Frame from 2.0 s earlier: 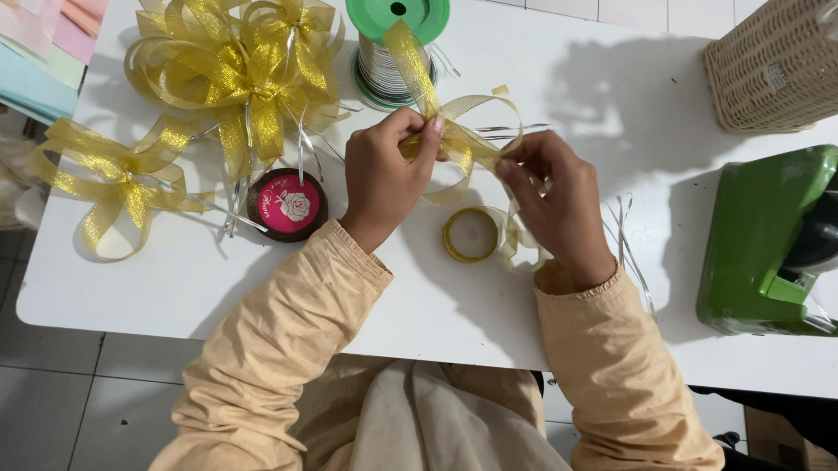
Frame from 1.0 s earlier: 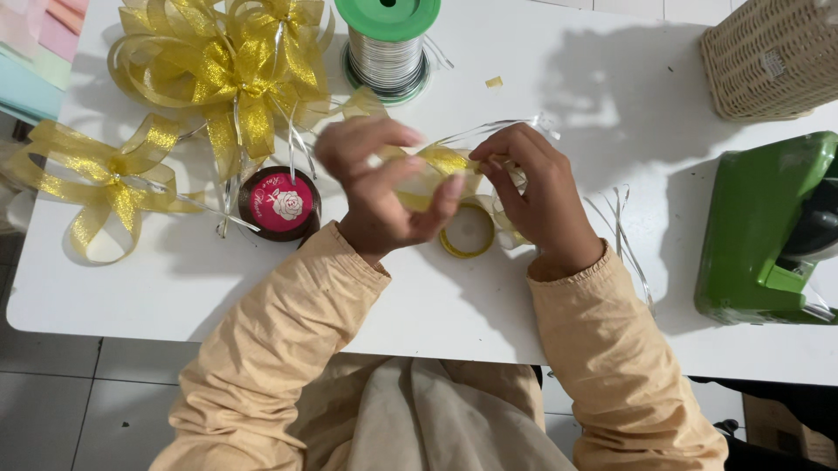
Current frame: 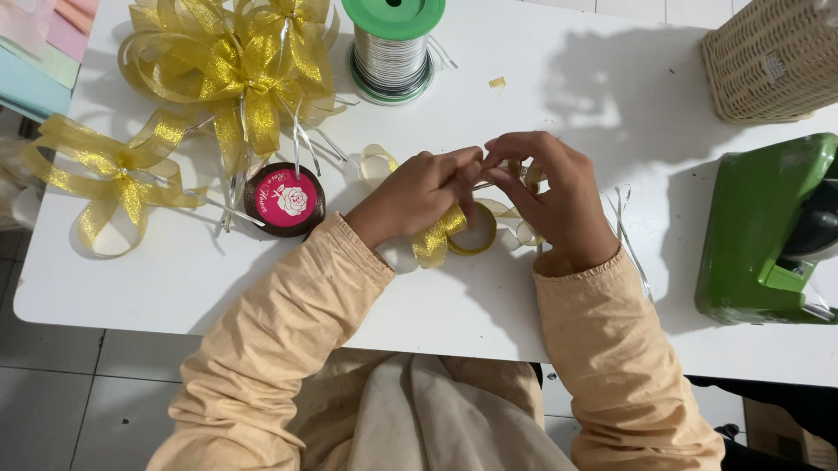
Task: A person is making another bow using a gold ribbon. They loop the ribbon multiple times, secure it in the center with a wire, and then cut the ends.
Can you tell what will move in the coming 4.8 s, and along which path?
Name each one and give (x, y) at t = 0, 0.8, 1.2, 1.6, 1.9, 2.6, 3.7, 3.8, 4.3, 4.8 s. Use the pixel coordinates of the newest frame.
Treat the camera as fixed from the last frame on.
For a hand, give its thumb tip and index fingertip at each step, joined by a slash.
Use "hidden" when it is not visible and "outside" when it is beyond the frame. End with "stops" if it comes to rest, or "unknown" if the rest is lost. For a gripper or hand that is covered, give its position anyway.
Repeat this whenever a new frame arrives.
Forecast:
gold ribbon bow: (452, 209) (452, 179) (466, 183) (447, 158) (444, 145) (456, 147) (470, 172) (470, 173) (463, 183) (424, 165)
black-handled scissors: (537, 231) (537, 231) (537, 231) (537, 231) (541, 243) (576, 294) (523, 261) (524, 262) (539, 261) (575, 242)
left hand: (477, 175)/(492, 151) (469, 149)/(469, 177) (478, 163)/(466, 201) (456, 133)/(452, 170) (446, 122)/(447, 155) (453, 130)/(458, 163) (478, 165)/(487, 187) (477, 164)/(487, 186) (475, 160)/(486, 184) (433, 105)/(439, 133)
right hand: (489, 163)/(493, 150) (525, 130)/(535, 116) (527, 125)/(535, 123) (611, 117)/(612, 107) (563, 274)/(591, 271) (609, 376)/(537, 305) (527, 304)/(508, 290) (525, 303)/(509, 290) (527, 296)/(529, 292) (578, 278)/(613, 273)

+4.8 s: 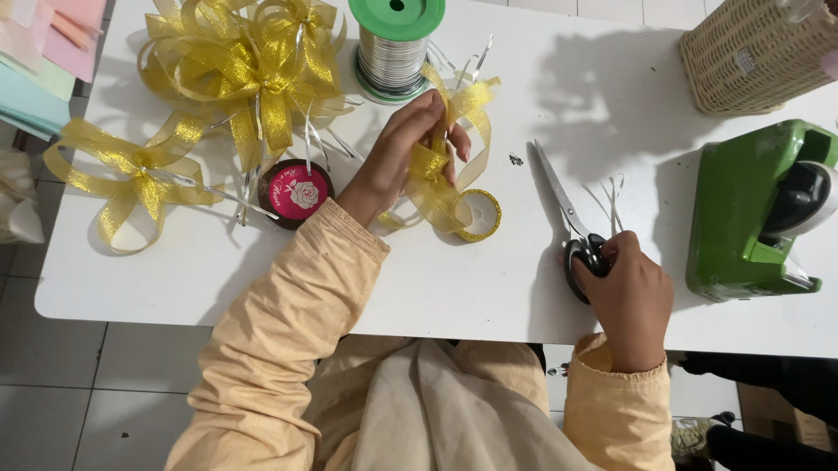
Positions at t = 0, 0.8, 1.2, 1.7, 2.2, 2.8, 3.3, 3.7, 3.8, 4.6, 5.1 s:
gold ribbon bow: (435, 157) (463, 114) (563, 98) (584, 132) (496, 144) (494, 145) (499, 124) (506, 124) (519, 130) (500, 160) (466, 132)
black-handled scissors: (575, 229) (551, 201) stops
left hand: (443, 100)/(448, 126) (448, 127)/(443, 100) (467, 133)/(473, 93) (469, 125)/(480, 121) (417, 113)/(486, 88) (466, 179)/(467, 82) (513, 184)/(524, 147) (498, 171)/(500, 173) (492, 186)/(495, 187) (497, 175)/(502, 158) (451, 111)/(449, 135)
right hand: (579, 264)/(611, 258) (507, 214)/(539, 139) (566, 124)/(556, 103) (602, 139)/(582, 133) (530, 157)/(539, 140) (533, 118)/(571, 89) (558, 102)/(595, 88) (570, 99)/(600, 84) (584, 92)/(618, 83) (525, 130)/(546, 107) (504, 132)/(486, 150)

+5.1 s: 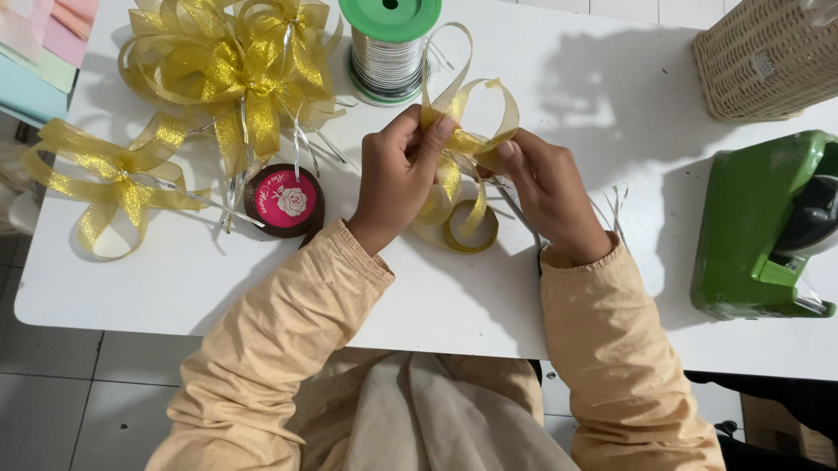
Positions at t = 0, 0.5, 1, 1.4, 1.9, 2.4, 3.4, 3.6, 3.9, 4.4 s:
gold ribbon bow: (461, 141) (437, 151) (446, 145) (481, 105) (466, 120) (461, 122) (485, 152) (485, 150) (485, 155) (469, 188)
left hand: (445, 120)/(443, 144) (417, 106)/(427, 115) (436, 108)/(430, 121) (412, 89)/(417, 99) (419, 107)/(397, 66) (455, 131)/(454, 126) (475, 159)/(474, 154) (476, 151)/(478, 150) (474, 149)/(458, 145) (391, 138)/(399, 85)
right hand: (500, 142)/(483, 160) (474, 176)/(481, 190) (473, 171)/(471, 189) (517, 139)/(500, 156) (513, 145)/(500, 151) (500, 167)/(490, 169) (500, 143)/(501, 138) (499, 144)/(507, 136) (492, 150)/(506, 141) (479, 181)/(500, 167)

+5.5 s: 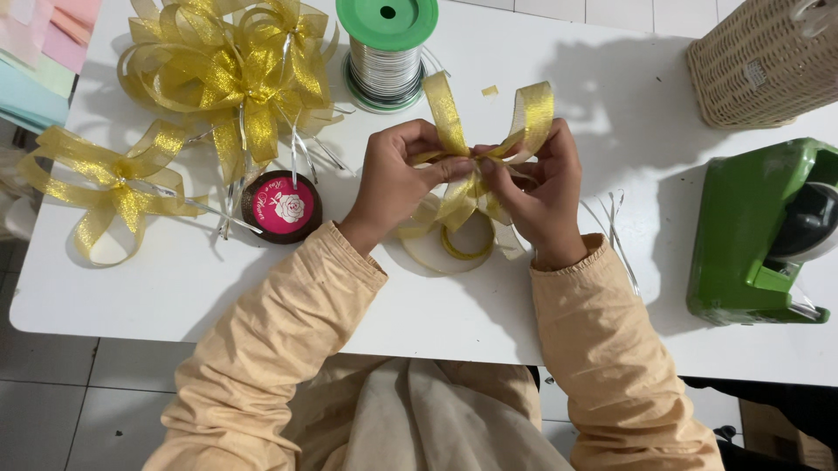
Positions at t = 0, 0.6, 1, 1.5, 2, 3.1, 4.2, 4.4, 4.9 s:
gold ribbon bow: (474, 160) (469, 157) (498, 136) (503, 110) (213, 98) (187, 143) stops
gold ribbon roll: (466, 235) (466, 235) (466, 235) (466, 235) (466, 235) (466, 235) (451, 199) stops
left hand: (477, 168)/(459, 150) (469, 158)/(451, 147) (442, 124)/(413, 106) (397, 125)/(391, 126) (419, 143)/(422, 132) (397, 141)/(405, 120) (449, 139)/(448, 153) (440, 133)/(425, 132) (459, 168)/(449, 122)
right hand: (483, 161)/(513, 146) (470, 167)/(489, 136) (490, 143)/(507, 148) (515, 125)/(526, 121) (242, 105)/(263, 75) (443, 219)/(445, 187) (561, 112)/(544, 139) (513, 139)/(536, 162) (665, 185)/(671, 183)

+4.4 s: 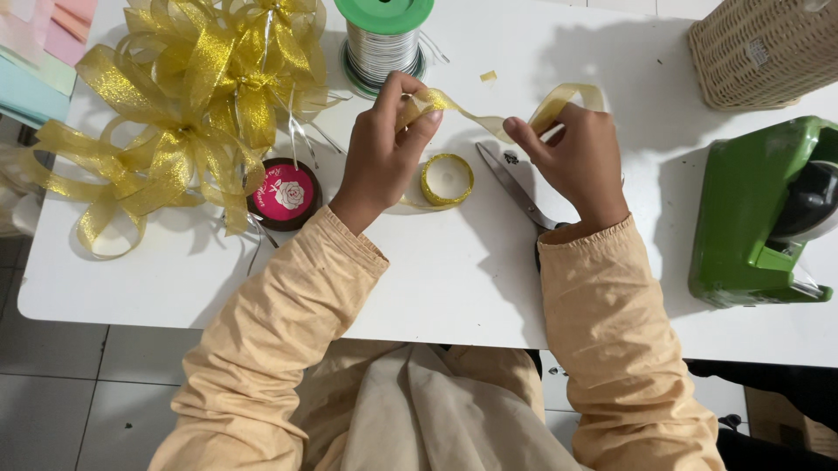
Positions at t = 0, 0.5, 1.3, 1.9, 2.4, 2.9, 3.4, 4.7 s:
gold ribbon roll: (446, 181) (447, 182) (441, 220) stops
green spool of silver wire: (384, 39) (384, 39) (384, 39) (384, 39) (384, 39) (374, 18) (461, 52) (563, 68)
silver twist tie wire: (607, 228) (607, 228) (561, 140) (425, 93) (340, 94) (310, 56) (298, 47) (325, 58)
left hand: (435, 113)/(420, 113) (456, 151)/(445, 105) (479, 169)/(478, 115) (350, 56)/(382, 65) (292, 63)/(324, 99) (317, 61)/(356, 60) (308, 57)/(346, 69) (332, 64)/(363, 83)
right hand: (510, 121)/(534, 144) (663, 164)/(670, 162) (557, 155)/(566, 148) (513, 108)/(520, 119) (550, 84)/(549, 83) (361, 51)/outside (517, 62)/outside (551, 70)/(530, 76)

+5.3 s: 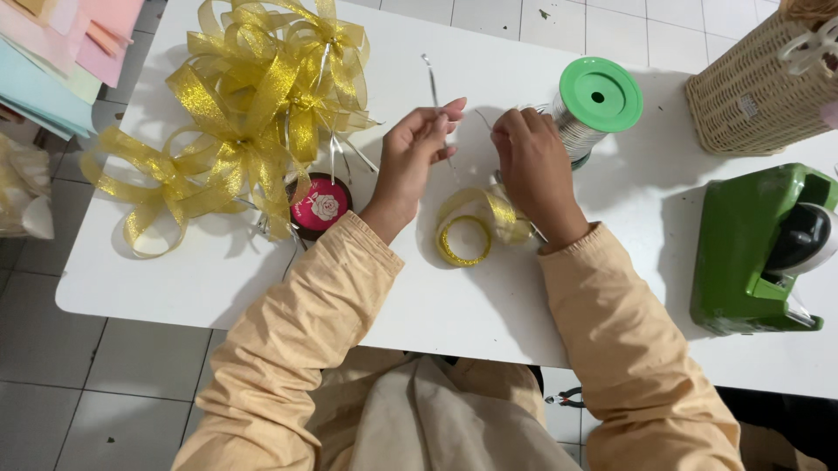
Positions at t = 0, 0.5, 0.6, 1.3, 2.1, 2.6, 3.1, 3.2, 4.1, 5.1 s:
silver twist tie wire: (437, 111) (497, 143) (494, 144) (484, 152) (481, 156) (471, 129) (493, 125) (495, 123) (511, 168) (502, 159)
left hand: (442, 114)/(453, 114) (504, 163)/(502, 154) (503, 169)/(504, 159) (488, 149)/(490, 135) (473, 139)/(470, 139) (406, 103)/(403, 107) (373, 91)/(378, 93) (373, 92)/(376, 95) (513, 181)/(511, 152) (500, 171)/(495, 141)
right hand: (500, 134)/(502, 134) (501, 153)/(495, 162) (501, 154)/(496, 159) (499, 164)/(490, 169) (494, 166)/(492, 159) (544, 151)/(538, 156) (618, 143)/(612, 154) (618, 136)/(611, 148) (530, 163)/(530, 163) (523, 154)/(532, 158)

